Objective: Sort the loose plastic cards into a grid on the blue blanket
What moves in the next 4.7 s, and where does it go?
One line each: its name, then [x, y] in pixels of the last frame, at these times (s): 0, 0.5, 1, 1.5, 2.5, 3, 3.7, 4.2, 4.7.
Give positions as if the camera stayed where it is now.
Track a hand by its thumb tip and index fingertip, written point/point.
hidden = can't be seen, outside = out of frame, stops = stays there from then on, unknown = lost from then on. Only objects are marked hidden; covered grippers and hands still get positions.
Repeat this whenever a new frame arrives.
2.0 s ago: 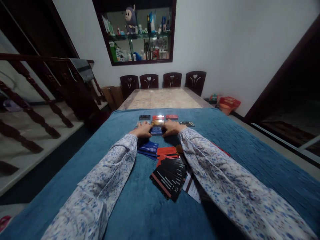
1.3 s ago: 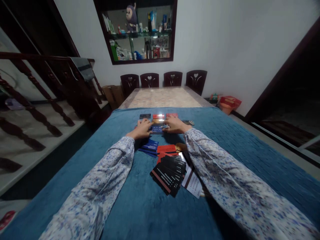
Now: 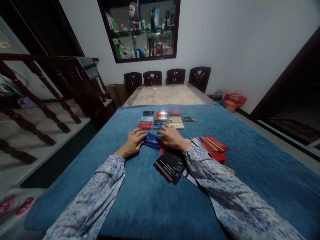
left hand: [143, 141]/[148, 136] [144, 145]/[150, 140] [144, 145]/[149, 142] [143, 140]/[146, 141] [141, 139]/[145, 131] stops
right hand: [159, 139]/[157, 135] [154, 149]/[156, 142] [154, 147]/[156, 144] [153, 143]/[155, 144] [159, 139]/[154, 132] [159, 140]/[155, 131] [158, 141]/[155, 130] [159, 141]/[156, 132] [159, 140]/[158, 135]

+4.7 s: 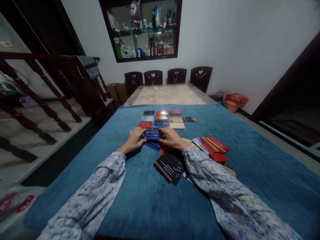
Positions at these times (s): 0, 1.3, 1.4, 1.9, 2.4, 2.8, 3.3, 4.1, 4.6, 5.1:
blue card with white print: [152, 135] [160, 125] stops
left hand: [145, 140]/[148, 131] [153, 130]/[157, 123] [153, 129]/[157, 123] [154, 129]/[156, 123] [154, 129]/[156, 123] [154, 129]/[157, 125] [154, 129]/[157, 124] [152, 129]/[157, 123] [151, 130]/[155, 124] [148, 136]/[152, 130]
right hand: [159, 140]/[158, 135] [166, 131]/[166, 125] [166, 130]/[167, 124] [165, 130]/[166, 124] [166, 130]/[167, 125] [167, 130]/[166, 126] [166, 130]/[167, 126] [166, 129]/[166, 123] [167, 127]/[165, 123] [162, 133]/[161, 130]

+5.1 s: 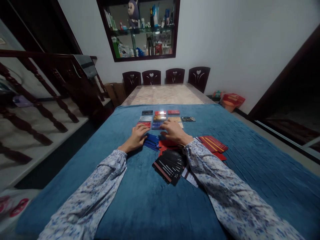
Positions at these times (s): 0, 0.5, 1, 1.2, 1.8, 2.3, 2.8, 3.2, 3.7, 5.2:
left hand: [146, 136]/[151, 130] [142, 140]/[148, 134] [143, 143]/[149, 138] [143, 144]/[148, 138] [143, 144]/[146, 143] [141, 138]/[144, 139] [139, 139]/[146, 133] [140, 139]/[145, 133] [141, 140]/[146, 132] [143, 142]/[147, 133]
right hand: [161, 133]/[159, 130] [155, 142]/[155, 137] [152, 148]/[155, 141] [152, 148]/[155, 142] [153, 145]/[156, 144] [153, 138]/[157, 142] [158, 137]/[153, 132] [159, 139]/[154, 132] [158, 139]/[153, 132] [157, 142]/[156, 135]

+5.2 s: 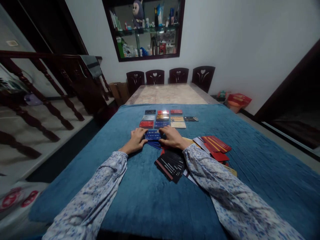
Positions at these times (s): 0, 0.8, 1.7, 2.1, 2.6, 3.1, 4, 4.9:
blue card with white print: [153, 135] [157, 129] [162, 123] stops
left hand: [146, 140]/[150, 131] [150, 134]/[154, 126] [156, 127]/[159, 121] [156, 127]/[159, 121] [156, 127]/[159, 123] [156, 127]/[159, 123] [156, 127]/[159, 121] [158, 124]/[161, 121]
right hand: [159, 140]/[159, 133] [164, 134]/[164, 130] [168, 127]/[168, 123] [167, 128]/[167, 123] [167, 128]/[166, 123] [167, 127]/[164, 123] [167, 127]/[165, 122] [166, 121]/[166, 123]

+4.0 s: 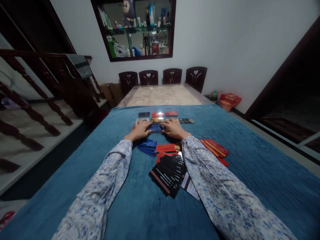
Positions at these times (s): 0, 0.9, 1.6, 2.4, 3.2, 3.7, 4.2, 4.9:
left hand: [150, 131]/[153, 125] [152, 129]/[156, 124] [147, 137]/[150, 133] [140, 148]/[145, 142] [139, 150]/[143, 148] [139, 151]/[144, 149] [139, 148]/[142, 149] [137, 141]/[140, 139]
right hand: [162, 131]/[160, 126] [160, 125]/[161, 127] [157, 131]/[157, 132] [152, 149]/[153, 143] [152, 153]/[151, 147] [152, 154]/[150, 148] [152, 148]/[151, 148] [154, 139]/[149, 137]

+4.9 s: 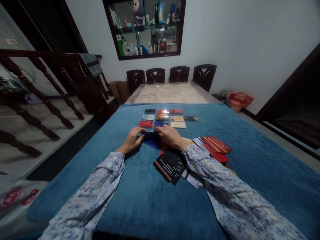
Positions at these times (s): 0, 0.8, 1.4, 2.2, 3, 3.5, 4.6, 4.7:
blue card with white print: [151, 135] [152, 135] [151, 135] [153, 133] [160, 124] stops
left hand: [143, 135]/[146, 133] [143, 138]/[150, 129] [146, 140]/[149, 129] [147, 138]/[151, 129] [153, 129]/[157, 122] stops
right hand: [159, 134]/[154, 131] [160, 138]/[154, 129] [159, 140]/[155, 129] [160, 138]/[158, 130] [165, 129]/[165, 123] stops

